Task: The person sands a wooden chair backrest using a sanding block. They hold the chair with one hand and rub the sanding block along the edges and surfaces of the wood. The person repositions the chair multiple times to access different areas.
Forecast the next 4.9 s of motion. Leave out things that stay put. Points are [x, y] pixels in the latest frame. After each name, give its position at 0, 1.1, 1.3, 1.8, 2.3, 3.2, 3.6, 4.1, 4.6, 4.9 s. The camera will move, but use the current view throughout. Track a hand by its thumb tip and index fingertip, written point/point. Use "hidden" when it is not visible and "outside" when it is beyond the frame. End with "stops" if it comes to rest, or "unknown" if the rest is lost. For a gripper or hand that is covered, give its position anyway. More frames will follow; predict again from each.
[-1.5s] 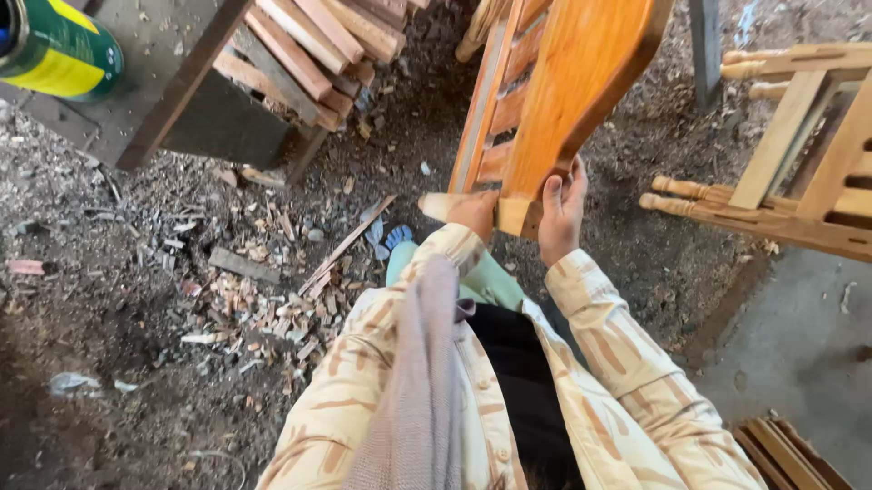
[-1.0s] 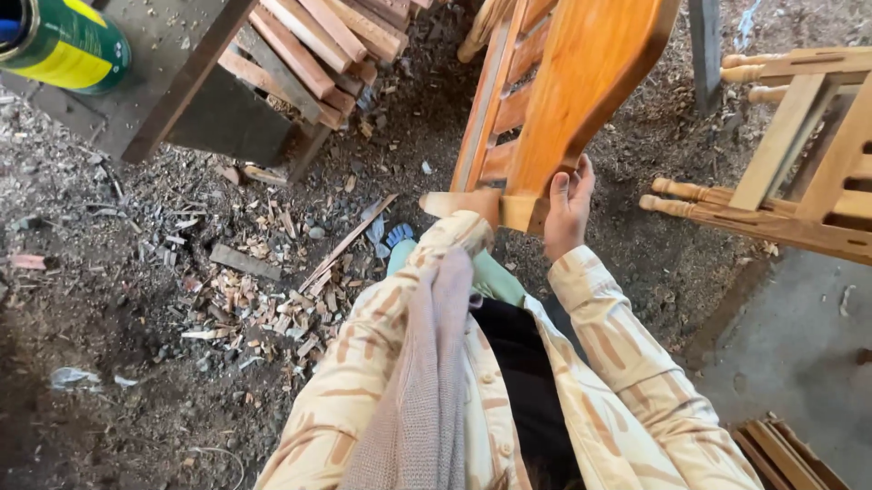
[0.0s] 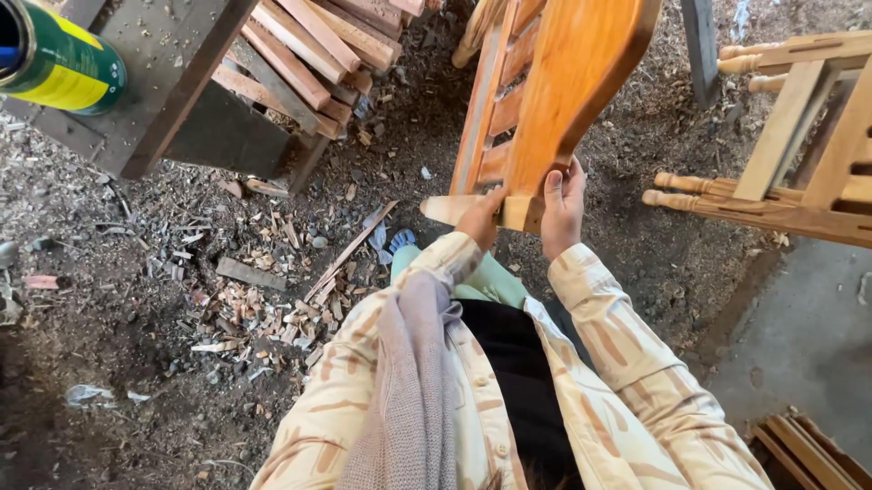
varnished wooden chair backrest: [552, 82] [537, 81] [540, 77] [541, 77] [539, 75] [544, 75] [528, 81] [558, 71] [552, 61] [532, 61]
dark sanding block: hidden hidden hidden [484, 194] [485, 203] [481, 191] [465, 193] [481, 204] [559, 179] [549, 217]
left hand: [490, 219]/[506, 186] [473, 212]/[485, 192] [466, 192]/[476, 171] [478, 204]/[493, 180] [483, 204]/[499, 186] [477, 213]/[511, 177] [459, 211]/[486, 179] [485, 216]/[509, 179] [497, 240]/[495, 162] [477, 225]/[503, 184]
right hand: [557, 173]/[567, 152] [541, 169]/[558, 150] [542, 166]/[560, 147] [541, 164]/[557, 148] [539, 164]/[558, 148] [554, 172]/[549, 153] [520, 211]/[505, 203] [530, 212]/[533, 180] [575, 176]/[580, 168] [552, 210]/[567, 194]

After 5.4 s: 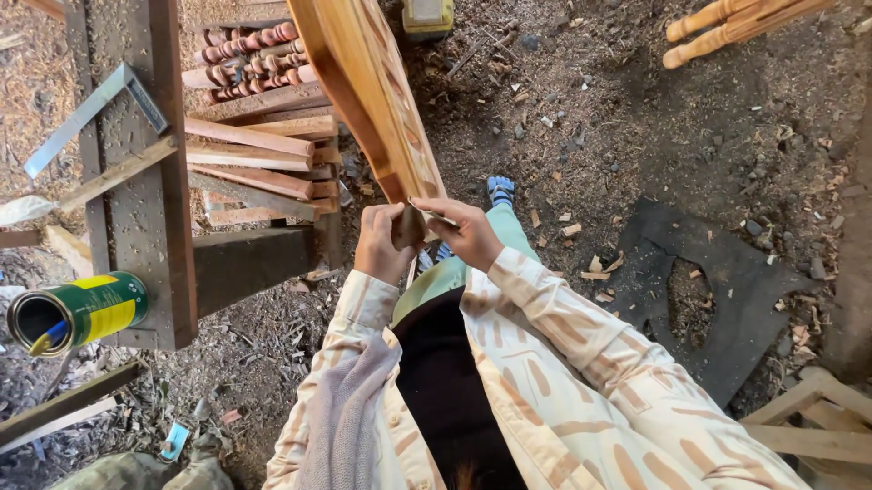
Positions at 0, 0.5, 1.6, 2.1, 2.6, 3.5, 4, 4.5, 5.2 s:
varnished wooden chair backrest: [361, 84] [362, 81] [344, 67] [334, 48] [343, 51] [387, 62] [364, 162] [257, 350] [205, 364]
dark sanding block: [428, 218] [436, 213] [439, 162] outside outside outside outside [282, 193] [215, 252]
left hand: [411, 245]/[401, 206] [412, 247]/[397, 207] [424, 241]/[389, 206] [443, 235]/[389, 214] [407, 265]/[418, 217] [423, 234]/[432, 211] [332, 304]/[344, 290] [178, 441]/[208, 434] [152, 445]/[110, 453]
right hand: [424, 221]/[414, 202] [431, 213]/[421, 203] [437, 152]/[443, 137] outside outside outside outside [282, 178]/[291, 169] [224, 233]/[231, 229]

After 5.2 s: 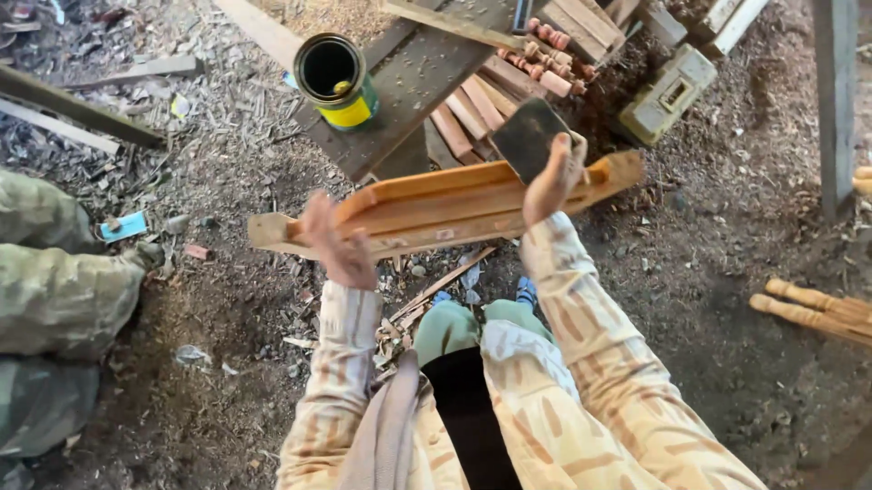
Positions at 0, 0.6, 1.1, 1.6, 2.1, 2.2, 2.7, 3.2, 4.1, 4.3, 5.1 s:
varnished wooden chair backrest: [443, 207] [460, 173] [472, 160] [485, 147] [454, 151] [450, 154] [450, 149] [446, 147] [445, 154] [436, 159] [465, 156]
dark sanding block: [531, 140] [672, 192] [652, 175] [604, 150] [619, 131] [616, 128] [609, 107] [616, 108] [626, 116] [617, 101] [608, 109]
left hand: [341, 226]/[293, 201] [461, 157]/[435, 116] [507, 138]/[498, 84] [583, 143]/[624, 102] [525, 122]/[518, 119] [524, 121]/[518, 124] [540, 111]/[532, 118] [544, 112]/[536, 114] [543, 111]/[538, 112] [551, 135]/[542, 139] [590, 280]/[609, 252]
right hand: [569, 136]/[559, 136] [704, 187]/[693, 192] [653, 171]/[665, 166] [602, 160]/[610, 137] [608, 153]/[601, 123] [603, 154]/[595, 124] [595, 158]/[590, 101] [582, 163]/[595, 97] [597, 174]/[607, 109] [588, 153]/[597, 91] [591, 170]/[586, 106]

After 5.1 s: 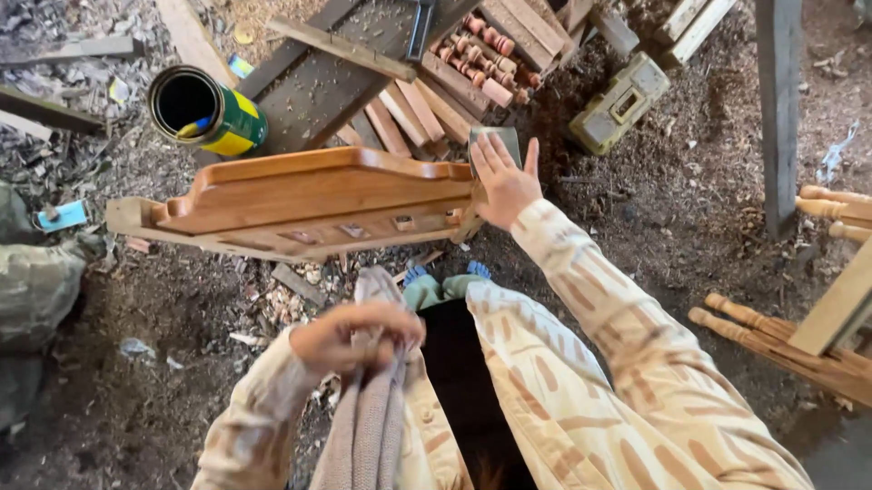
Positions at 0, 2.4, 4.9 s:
left hand: [401, 357]/[425, 328] outside [425, 321]/[388, 211]
right hand: [479, 208]/[473, 145] [481, 214]/[479, 152] [508, 197]/[490, 161]

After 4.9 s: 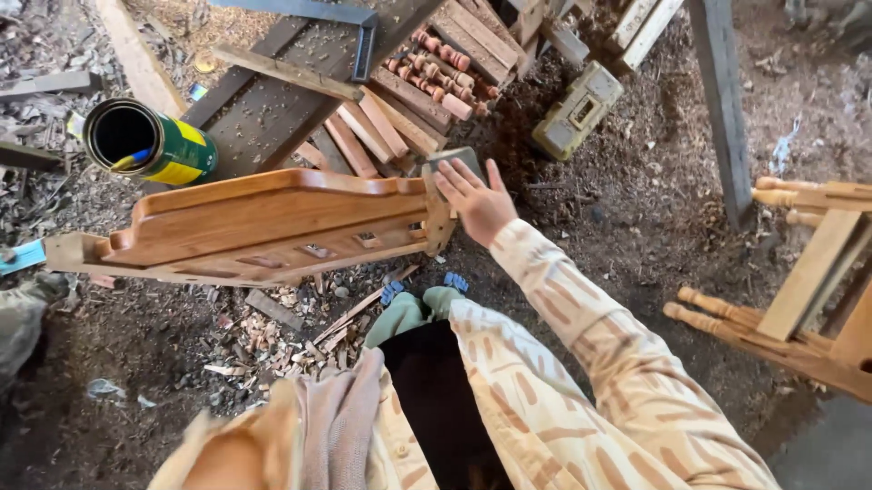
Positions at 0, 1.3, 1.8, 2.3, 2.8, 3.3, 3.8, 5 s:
varnished wooden chair backrest: [266, 226] [249, 227] [245, 226] [248, 226] [247, 228] [245, 227] stops
dark sanding block: [454, 171] [509, 158] [434, 157] [444, 155] [451, 174] [439, 157] [442, 160] [444, 173]
left hand: [284, 341]/[253, 233] [462, 203]/[451, 165] [370, 178]/[361, 171] [368, 178]/[358, 169] [370, 179]/[358, 170] [385, 187]/[361, 169] [380, 183]/[363, 170] [373, 184]/[362, 170]
right hand: [458, 208]/[435, 174] [517, 179]/[517, 153] [424, 212]/[416, 162] [431, 215]/[424, 160] [438, 228]/[428, 174] [429, 214]/[417, 160] [434, 206]/[420, 163] [453, 211]/[424, 176]

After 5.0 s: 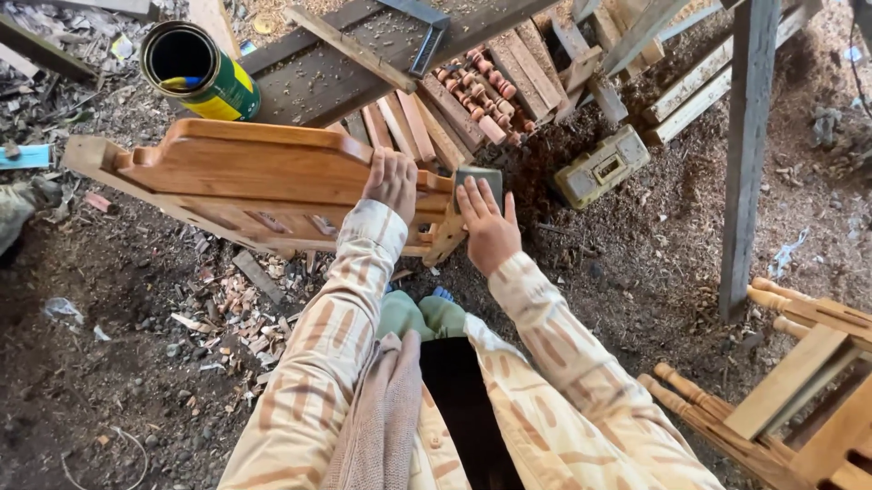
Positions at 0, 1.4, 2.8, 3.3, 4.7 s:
varnished wooden chair backrest: [270, 184] [296, 191] [159, 182] [245, 183] [218, 181]
dark sanding block: [478, 189] [451, 256] [27, 171] [92, 154] [87, 140]
left hand: [409, 181]/[402, 165] [455, 261]/[451, 248] [69, 192]/[40, 161] [123, 179]/[111, 147] [146, 199]/[105, 131]
right hand: [477, 228]/[460, 187] [464, 264]/[446, 251] [67, 179]/[41, 164] [221, 160]/[259, 121] [191, 156]/[231, 118]

